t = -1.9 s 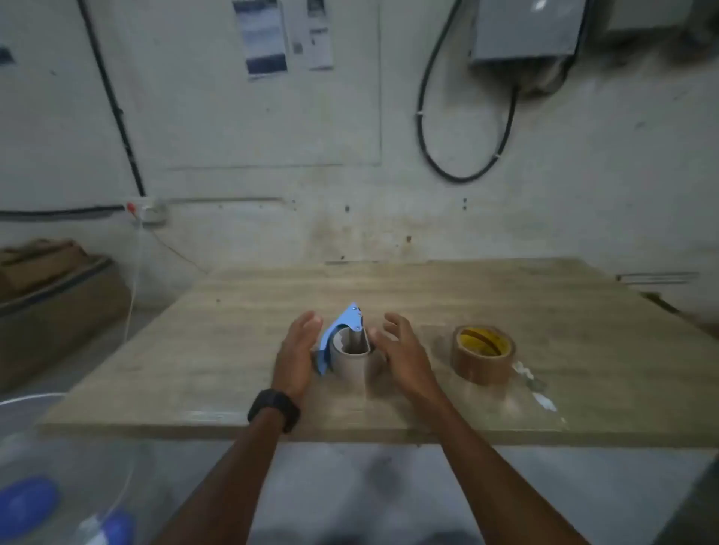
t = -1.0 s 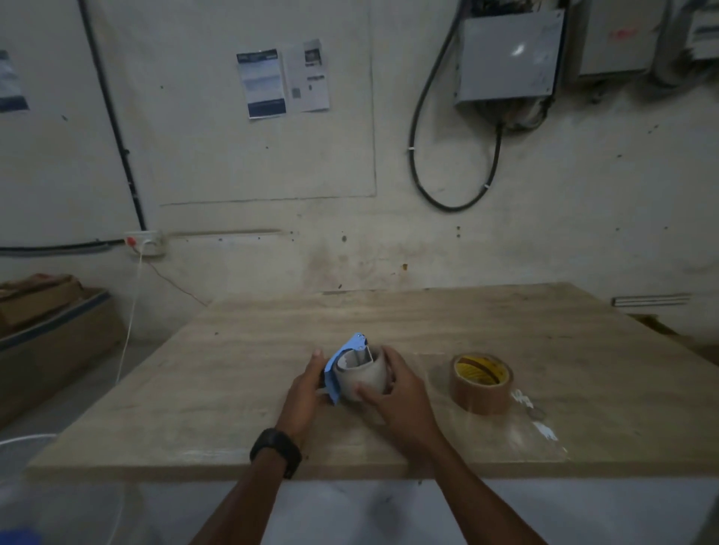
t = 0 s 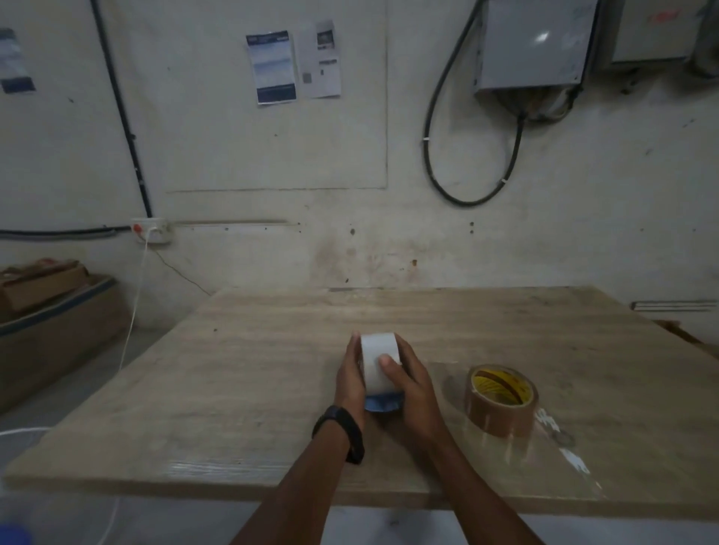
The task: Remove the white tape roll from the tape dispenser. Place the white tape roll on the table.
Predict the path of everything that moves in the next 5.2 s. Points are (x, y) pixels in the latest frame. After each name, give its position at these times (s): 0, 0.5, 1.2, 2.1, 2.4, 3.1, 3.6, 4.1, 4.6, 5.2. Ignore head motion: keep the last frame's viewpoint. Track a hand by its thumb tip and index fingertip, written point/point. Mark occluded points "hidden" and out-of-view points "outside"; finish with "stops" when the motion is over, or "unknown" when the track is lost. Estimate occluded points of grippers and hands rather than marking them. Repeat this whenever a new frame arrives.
blue tape dispenser: (381, 384) (372, 388) (372, 386) (367, 373) stops
white tape roll: (380, 362) (372, 365) (380, 363) (422, 352) (429, 352) (445, 320) (507, 304) (535, 327) (547, 323) (544, 332)
left hand: (362, 330)/(385, 352) (355, 344)/(383, 358) (355, 341)/(387, 351) (347, 342)/(377, 351) (346, 341)/(376, 351) (351, 341)/(379, 349) (355, 340)/(381, 348) stops
right hand: (375, 356)/(380, 335) (372, 384)/(383, 331) (380, 358)/(393, 330) (450, 339)/(435, 331) (453, 345)/(426, 343) (469, 313)/(438, 310) (493, 293)/(523, 290) (510, 336)/(551, 316) (529, 332)/(553, 322) (522, 340)/(555, 321)

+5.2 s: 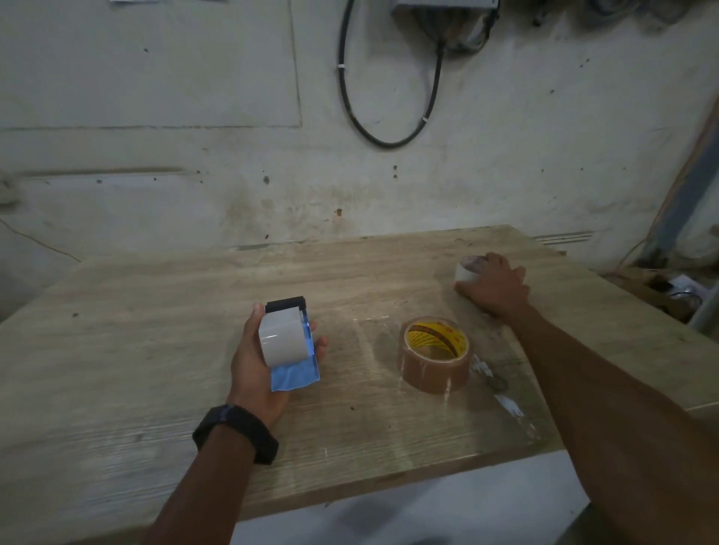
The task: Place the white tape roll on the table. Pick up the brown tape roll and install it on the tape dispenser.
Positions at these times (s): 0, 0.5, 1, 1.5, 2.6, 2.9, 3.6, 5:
brown tape roll: (435, 354) (435, 354) (435, 354) (424, 352) (423, 354) (418, 333) (366, 319) (325, 340)
right hand: (451, 284)/(481, 261) (409, 277)/(423, 239) (414, 344)/(430, 297) (398, 353)/(430, 316) (397, 357)/(436, 316) (424, 309)/(417, 318) (376, 323)/(367, 293) (338, 337)/(329, 316)

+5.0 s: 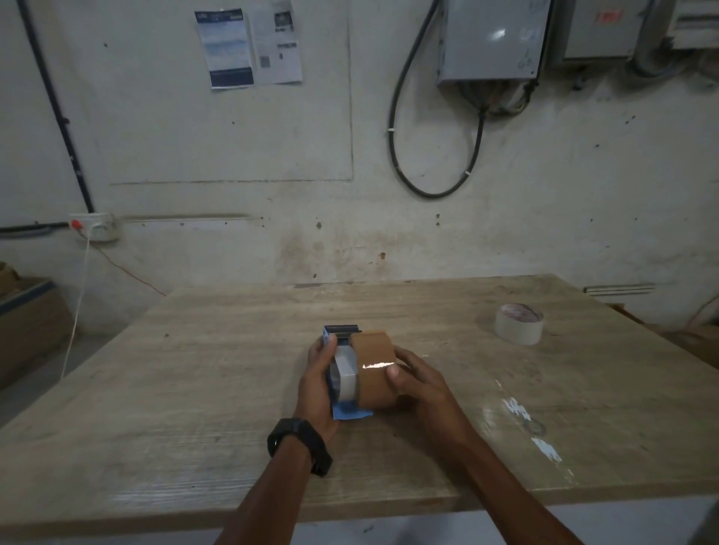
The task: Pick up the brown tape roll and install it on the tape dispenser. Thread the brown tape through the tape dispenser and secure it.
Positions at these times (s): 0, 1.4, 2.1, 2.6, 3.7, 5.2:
brown tape roll: (374, 370) (364, 385) (365, 384) (368, 377) (378, 388) (385, 398)
left hand: (333, 336)/(346, 340) (339, 336)/(370, 345) (347, 332)/(367, 338) (342, 334)/(367, 340) (361, 348)/(364, 339) (364, 350)/(377, 346)
right hand: (385, 368)/(378, 349) (365, 339)/(359, 340) (365, 322)/(365, 329) (374, 303)/(375, 313) (382, 333)/(382, 340) (386, 334)/(385, 334)

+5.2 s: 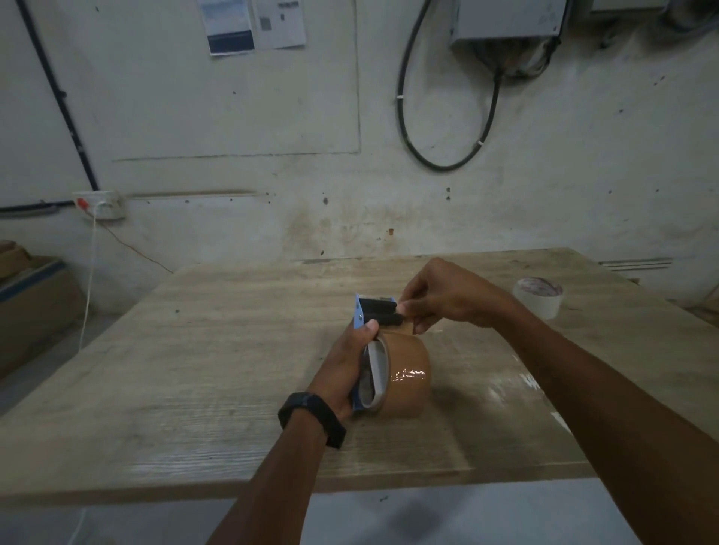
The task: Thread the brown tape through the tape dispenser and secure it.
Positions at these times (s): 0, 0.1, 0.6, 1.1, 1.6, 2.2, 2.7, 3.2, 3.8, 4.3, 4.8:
blue tape dispenser: (372, 347) (369, 346) (370, 346) (365, 346) (363, 346) (359, 346) (363, 347) (364, 348) (359, 349) (353, 346) (353, 344)
brown tape roll: (400, 373) (399, 373) (399, 371) (394, 373) (393, 371) (389, 372) (395, 376) (396, 374) (390, 375) (379, 377) (383, 376)
left hand: (379, 324)/(391, 320) (378, 320)/(390, 323) (373, 318)/(387, 328) (362, 316)/(391, 331) (370, 317)/(383, 329) (365, 314)/(379, 322) (364, 314)/(381, 323) (362, 311)/(381, 314) (337, 307)/(376, 320) (333, 309)/(367, 323) (333, 311)/(374, 331)
right hand: (400, 309)/(399, 308) (398, 305)/(397, 306) (390, 304)/(392, 305) (384, 305)/(391, 311) (381, 297)/(390, 305) (380, 295)/(383, 301) (384, 308)/(381, 299) (380, 299)/(377, 292) (373, 307)/(376, 308) (370, 299)/(376, 308) (379, 295)/(377, 297)

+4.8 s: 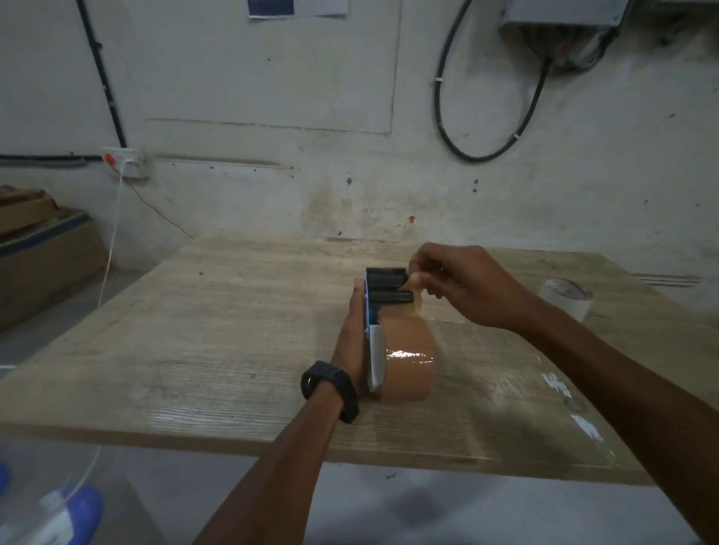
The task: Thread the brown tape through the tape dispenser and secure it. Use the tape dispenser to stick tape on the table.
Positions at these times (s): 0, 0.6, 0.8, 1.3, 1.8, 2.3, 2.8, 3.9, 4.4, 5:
blue tape dispenser: (377, 324) (385, 327) (385, 327) (379, 325) (379, 325) (378, 325) (382, 327) (374, 324) (384, 311) (410, 306)
brown tape roll: (406, 358) (416, 359) (413, 359) (408, 358) (407, 358) (403, 355) (406, 359) (399, 353) (413, 332) (449, 307)
left hand: (361, 289)/(399, 313) (373, 281)/(403, 298) (374, 282)/(405, 303) (364, 286)/(402, 309) (366, 287)/(398, 306) (366, 286)/(401, 315) (370, 287)/(407, 313) (368, 282)/(402, 304) (373, 272)/(393, 284) (383, 225)/(396, 257)
right hand: (412, 278)/(410, 279) (417, 291)/(404, 289) (404, 287)/(405, 286) (397, 261)/(399, 264) (391, 266)/(394, 266) (384, 272)/(382, 259) (410, 252)/(395, 254) (398, 259)/(403, 268) (427, 262)/(427, 264) (405, 321)/(414, 331)

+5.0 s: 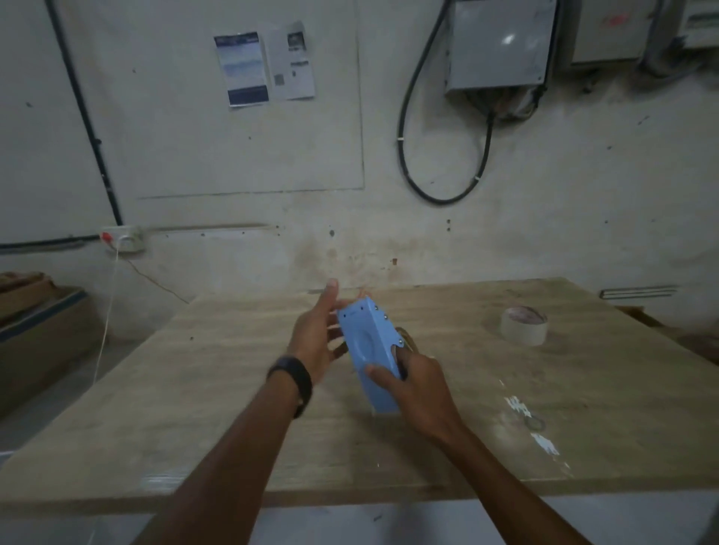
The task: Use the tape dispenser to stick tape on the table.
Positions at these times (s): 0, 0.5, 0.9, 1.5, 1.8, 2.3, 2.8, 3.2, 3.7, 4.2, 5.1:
blue tape dispenser: (372, 349) (377, 355) (375, 360) (391, 421) (404, 448) (390, 460) (400, 518) outside outside outside outside
brown tape roll: (406, 346) (406, 369) (382, 420) (402, 500) (415, 541) outside outside outside outside outside outside
left hand: (340, 282)/(358, 306) (362, 300)/(365, 304) (367, 297)/(355, 306) (383, 329)/(376, 334) (384, 347)/(369, 383) (390, 370)/(385, 374) (396, 409)/(391, 407) (398, 448)/(392, 436) (400, 453)/(390, 436) (391, 451)/(386, 437) (419, 450)/(390, 407)
right hand: (368, 363)/(379, 371) (368, 347)/(372, 369) (367, 344)/(367, 372) (380, 400)/(378, 435) (391, 422)/(388, 461) (381, 431)/(381, 466) (389, 485)/(388, 522) (387, 542)/outside (385, 543)/outside (376, 542)/outside (372, 544)/outside

